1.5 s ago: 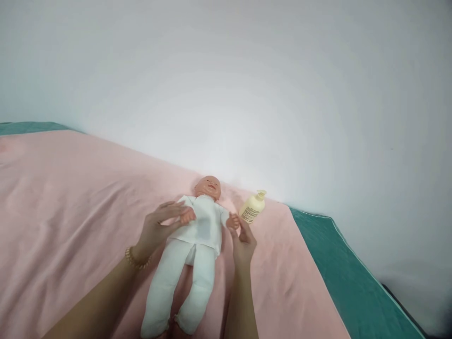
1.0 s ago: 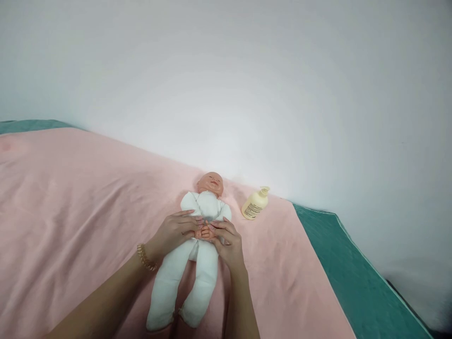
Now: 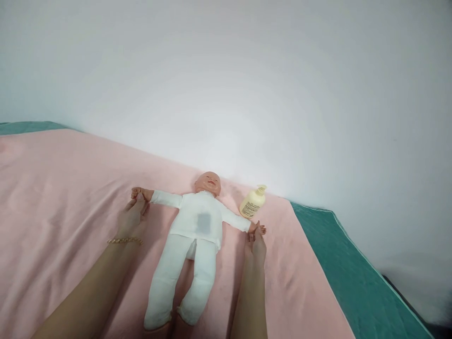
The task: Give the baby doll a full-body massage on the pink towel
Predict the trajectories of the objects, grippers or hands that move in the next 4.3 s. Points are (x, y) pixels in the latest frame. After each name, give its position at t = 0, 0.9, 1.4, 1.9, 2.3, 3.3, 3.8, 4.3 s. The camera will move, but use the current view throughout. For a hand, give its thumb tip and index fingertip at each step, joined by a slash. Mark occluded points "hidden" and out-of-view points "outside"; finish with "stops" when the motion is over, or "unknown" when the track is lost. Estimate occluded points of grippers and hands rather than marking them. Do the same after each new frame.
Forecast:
left hand: (144, 194)/(150, 196) (196, 225)/(201, 225) (161, 194)/(162, 189) (142, 192)/(149, 192) (179, 204)/(178, 196) (194, 225)/(199, 224) unknown
right hand: (257, 224)/(256, 221) (211, 231)/(205, 226) (248, 220)/(254, 213) (257, 225)/(254, 220) (249, 219)/(254, 214) (211, 230)/(209, 224) (257, 224)/(257, 220) (258, 224)/(257, 221)

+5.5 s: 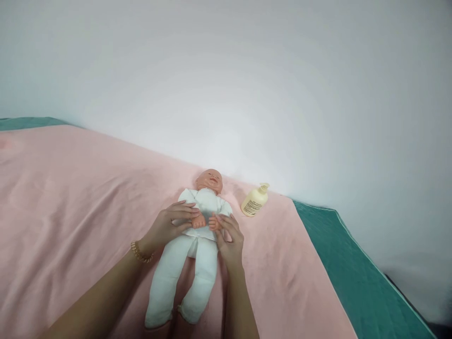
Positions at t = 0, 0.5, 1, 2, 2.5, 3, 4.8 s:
right hand: (218, 226)/(218, 217) (256, 222)/(260, 219) (257, 223)/(259, 221) (212, 228)/(209, 219) (259, 224)/(258, 220) (255, 221)/(262, 219) (260, 224)/(261, 220)

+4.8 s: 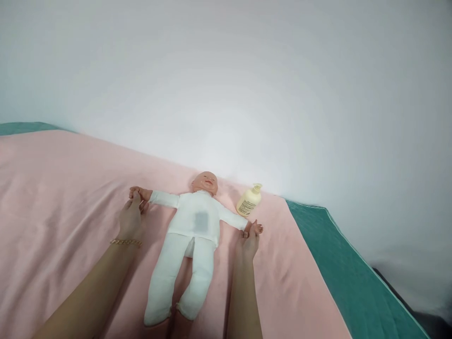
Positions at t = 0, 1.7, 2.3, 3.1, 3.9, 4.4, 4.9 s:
left hand: (138, 192)/(146, 195) (175, 175)/(174, 177) (152, 229)/(150, 219) (161, 197)/(154, 187) (187, 179)/(184, 187) (180, 178)/(176, 174) (155, 220)/(141, 209)
right hand: (254, 222)/(256, 219) (229, 194)/(233, 191) (228, 257)/(237, 240) (238, 227)/(243, 218) unknown

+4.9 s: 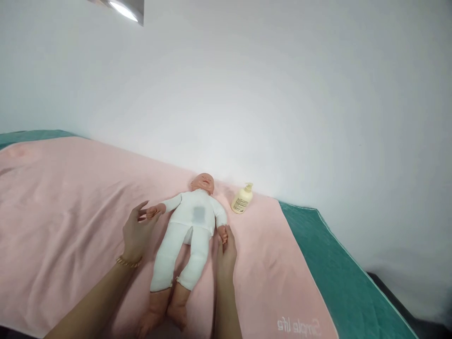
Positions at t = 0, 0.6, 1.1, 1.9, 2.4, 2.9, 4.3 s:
left hand: (159, 210)/(148, 201) (165, 198)/(158, 192) (182, 176)/(179, 178) (183, 174)/(179, 171) (162, 204)/(149, 193) (156, 217)/(149, 205) (185, 174)/(184, 174)
right hand: (221, 234)/(228, 223) (230, 221)/(232, 213) (228, 191)/(228, 188) (224, 191)/(227, 186) (223, 217)/(229, 209) (220, 234)/(227, 226) (226, 189)/(225, 188)

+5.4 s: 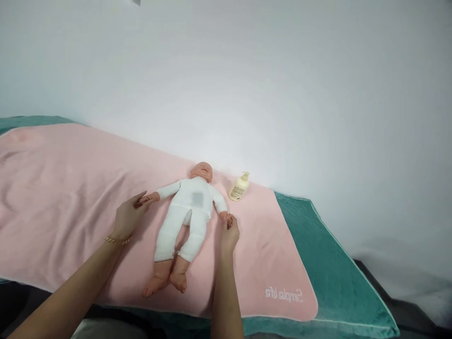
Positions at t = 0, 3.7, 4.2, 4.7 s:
left hand: (152, 201)/(148, 193) (153, 177)/(151, 172) (151, 173)/(151, 176) (154, 177)/(151, 173)

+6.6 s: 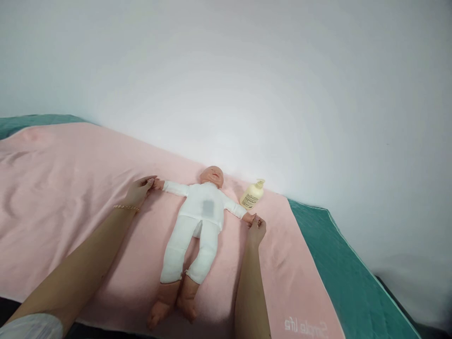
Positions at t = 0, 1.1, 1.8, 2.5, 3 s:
left hand: (156, 179)/(159, 177) (152, 182)/(138, 173) (154, 330)/(165, 300) (152, 284)/(156, 265) (186, 224)/(188, 211)
right hand: (256, 214)/(257, 214) (257, 213)/(256, 215) (258, 215)/(256, 216) (249, 206)/(251, 201) (214, 216)/(210, 207)

